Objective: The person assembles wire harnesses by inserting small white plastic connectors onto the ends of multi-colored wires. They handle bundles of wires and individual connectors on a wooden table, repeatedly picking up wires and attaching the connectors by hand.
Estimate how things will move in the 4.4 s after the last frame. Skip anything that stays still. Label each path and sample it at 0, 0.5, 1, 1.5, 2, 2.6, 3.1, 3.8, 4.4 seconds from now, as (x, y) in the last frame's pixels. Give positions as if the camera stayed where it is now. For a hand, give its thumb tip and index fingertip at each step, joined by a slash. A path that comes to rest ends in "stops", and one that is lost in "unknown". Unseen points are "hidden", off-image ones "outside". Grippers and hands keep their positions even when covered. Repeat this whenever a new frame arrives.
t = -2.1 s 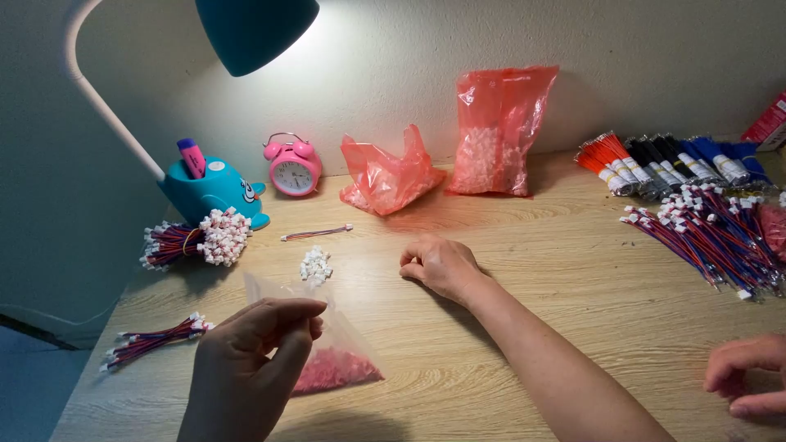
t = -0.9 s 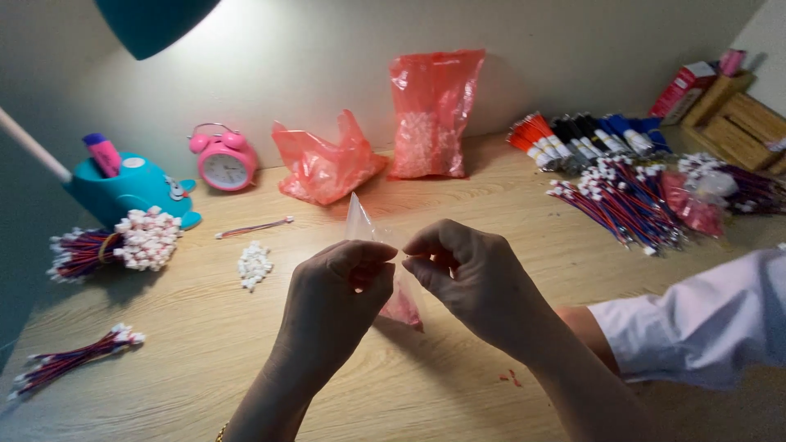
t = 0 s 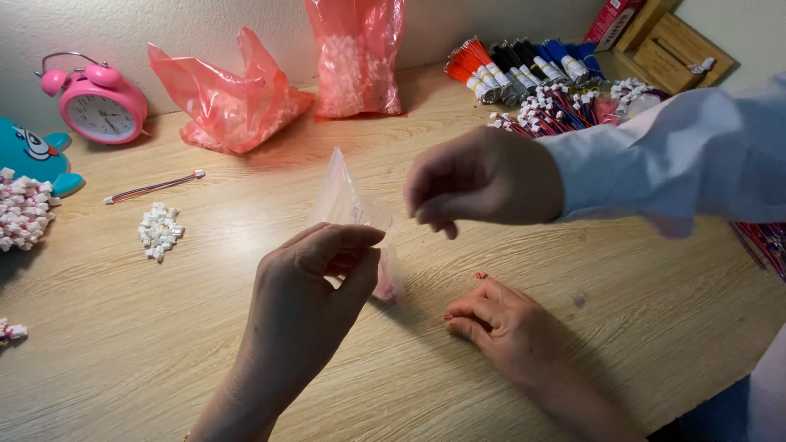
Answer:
clear zip bag of pink pieces: (359, 231) (353, 234) (322, 236) (332, 238) (339, 236) (336, 237) (333, 238) (328, 249) (306, 266)
left hand: (369, 259)/(382, 242) (354, 261)/(363, 238) (359, 265)/(357, 249) (354, 267)/(350, 248) (364, 265)/(360, 253) (360, 267)/(357, 257) (357, 269)/(356, 258) (354, 267)/(353, 256) (344, 266)/(333, 271)
right hand: (446, 326)/(448, 315) (445, 311)/(454, 312) (380, 229)/(381, 243) (416, 247)/(425, 253) (455, 316)/(470, 323) (454, 301)/(467, 309) (450, 309)/(462, 314) (416, 268)/(421, 280) (342, 225)/(333, 235)

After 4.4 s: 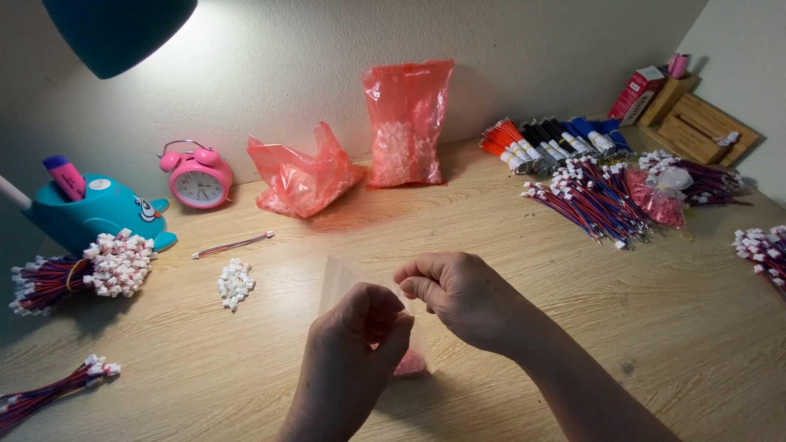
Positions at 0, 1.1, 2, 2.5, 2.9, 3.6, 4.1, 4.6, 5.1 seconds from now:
clear zip bag of pink pieces: (375, 319) (415, 314) (426, 299) (424, 299) (425, 287) (425, 326) (433, 333) stops
left hand: (406, 321)/(398, 324) (437, 322)/(431, 324) (445, 315)/(439, 314) (446, 316)/(439, 317) (458, 315)/(452, 315) (437, 316)/(440, 297) (441, 322)/(444, 300) stops
right hand: (403, 284)/(393, 293) (514, 348)/(522, 332) (549, 336)/(545, 324) (514, 344)/(521, 338) (504, 335)/(515, 340) (442, 293)/(443, 312) (539, 373)/(544, 375) (528, 342)/(540, 349) (521, 337)/(526, 339)

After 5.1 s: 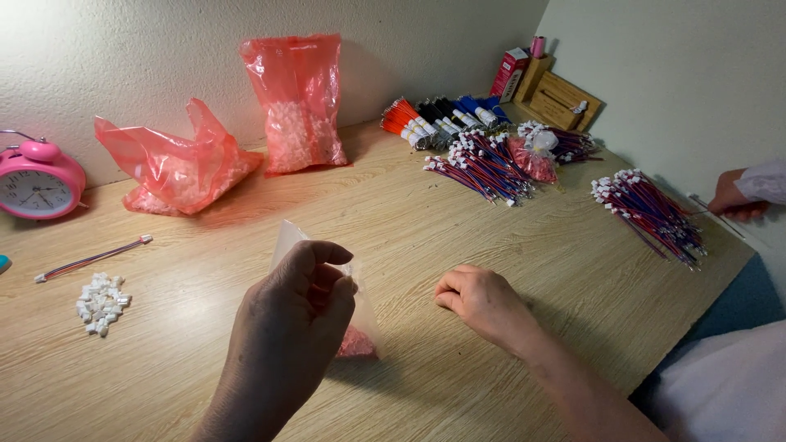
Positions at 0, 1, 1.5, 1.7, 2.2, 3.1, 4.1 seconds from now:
clear zip bag of pink pieces: (338, 298) (319, 314) (326, 290) (350, 275) (765, 261) hidden hidden
left hand: (348, 287)/(351, 267) (336, 290)/(337, 263) (317, 283)/(316, 254) (337, 287)/(325, 247) (237, 262)/(219, 222) (291, 275)/(290, 254) (358, 288)/(359, 282)
right hand: (436, 299)/(441, 300) (334, 274)/(338, 282) (319, 344)/(342, 237) (372, 269)/(371, 263) outside unknown

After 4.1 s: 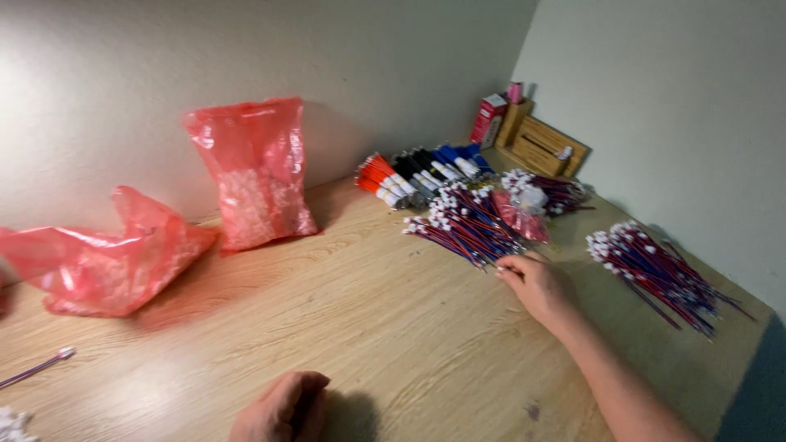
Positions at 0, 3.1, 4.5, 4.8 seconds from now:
left hand: (324, 399)/(325, 390) (202, 348)/(213, 336) (94, 241)/(95, 219) (178, 343)/(184, 319)
right hand: (502, 275)/(500, 270) (90, 218)/(88, 214) (202, 267)/(187, 254) (513, 272)/(517, 252)

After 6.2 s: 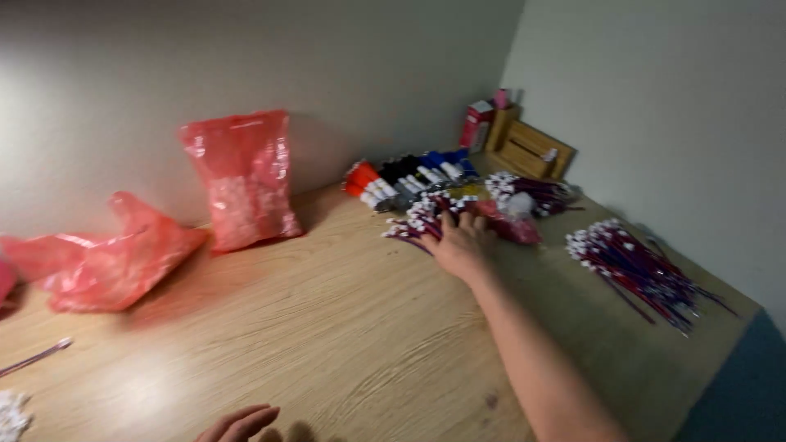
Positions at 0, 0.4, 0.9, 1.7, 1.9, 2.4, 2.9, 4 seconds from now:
pile of red and blue wires with white connectors: (432, 221) (413, 261) (355, 339) (334, 338) (332, 337) (323, 335) (315, 373) outside
yellow rubber band: hidden hidden (465, 289) (402, 296) (400, 295) hidden hidden (455, 277)
left hand: (267, 436)/(276, 409) (343, 341)/(314, 306) (339, 333)/(282, 304) (385, 337)/(342, 295) (382, 333)/(340, 295) (371, 332)/(337, 294) (287, 412)/(307, 353) outside/(219, 388)
right hand: (421, 234)/(445, 214) (392, 275)/(425, 248) (401, 321)/(403, 293) (407, 298)/(415, 294) (407, 297)/(418, 300) (418, 294)/(425, 306) (451, 253)/(459, 231) (316, 414)/(322, 360)

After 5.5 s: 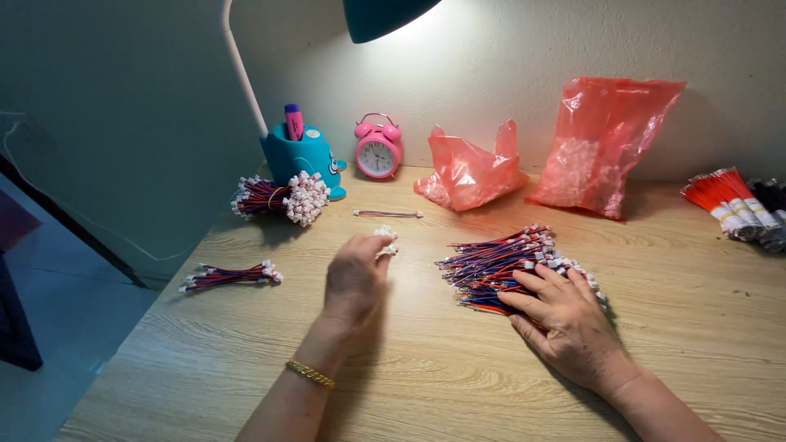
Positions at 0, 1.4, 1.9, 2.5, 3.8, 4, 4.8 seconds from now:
small white connector: hidden (367, 249) (431, 270) hidden (408, 308) (408, 308) hidden
left hand: (388, 256)/(392, 239) (367, 250)/(370, 243) (427, 268)/(432, 271) (451, 311)/(451, 308) (405, 239)/(398, 220) (414, 248)/(401, 249) (431, 296)/(431, 295)
right hand: (514, 322)/(499, 295) (548, 306)/(541, 289) (534, 321)/(531, 313) (548, 348)/(569, 330) (601, 328)/(580, 327) (598, 326)/(579, 322) (615, 321)/(595, 319)

